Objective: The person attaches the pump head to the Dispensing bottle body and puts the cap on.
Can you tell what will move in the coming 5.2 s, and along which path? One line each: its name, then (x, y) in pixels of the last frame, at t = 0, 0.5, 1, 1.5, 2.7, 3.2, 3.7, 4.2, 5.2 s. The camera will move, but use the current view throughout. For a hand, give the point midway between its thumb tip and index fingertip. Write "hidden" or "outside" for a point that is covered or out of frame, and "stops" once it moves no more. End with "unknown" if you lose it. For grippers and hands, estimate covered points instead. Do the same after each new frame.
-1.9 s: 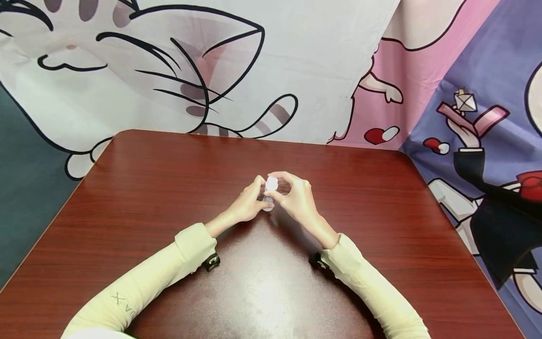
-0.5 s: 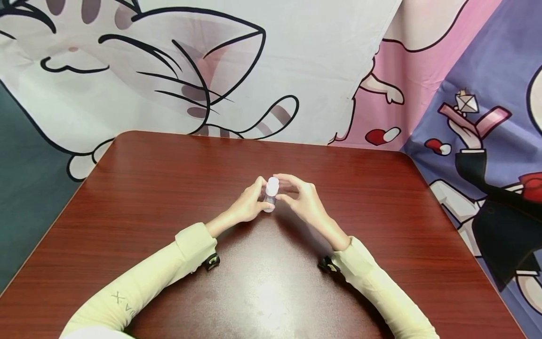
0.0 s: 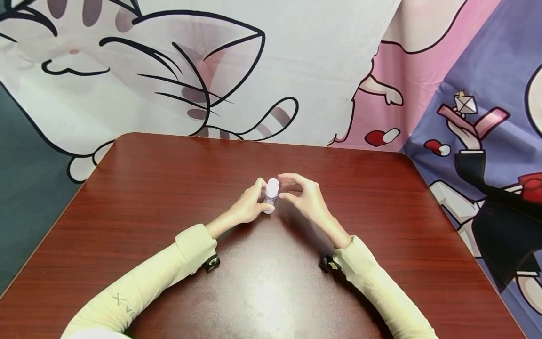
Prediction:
right hand: (278, 186) (281, 183) (282, 180) (283, 180) (282, 185) (282, 184) (282, 184) (279, 185) (284, 177)

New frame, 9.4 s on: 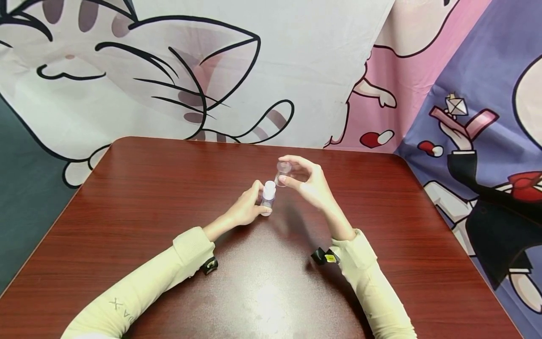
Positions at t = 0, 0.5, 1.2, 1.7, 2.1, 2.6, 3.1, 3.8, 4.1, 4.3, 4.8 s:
clear plastic cap: (283, 173) (280, 173) (277, 175) (274, 177) (273, 178) (271, 182) (270, 185) (269, 188) stops
right hand: (279, 169) (276, 170) (273, 172) (271, 174) (269, 176) (268, 180) (268, 183) (267, 186) stops

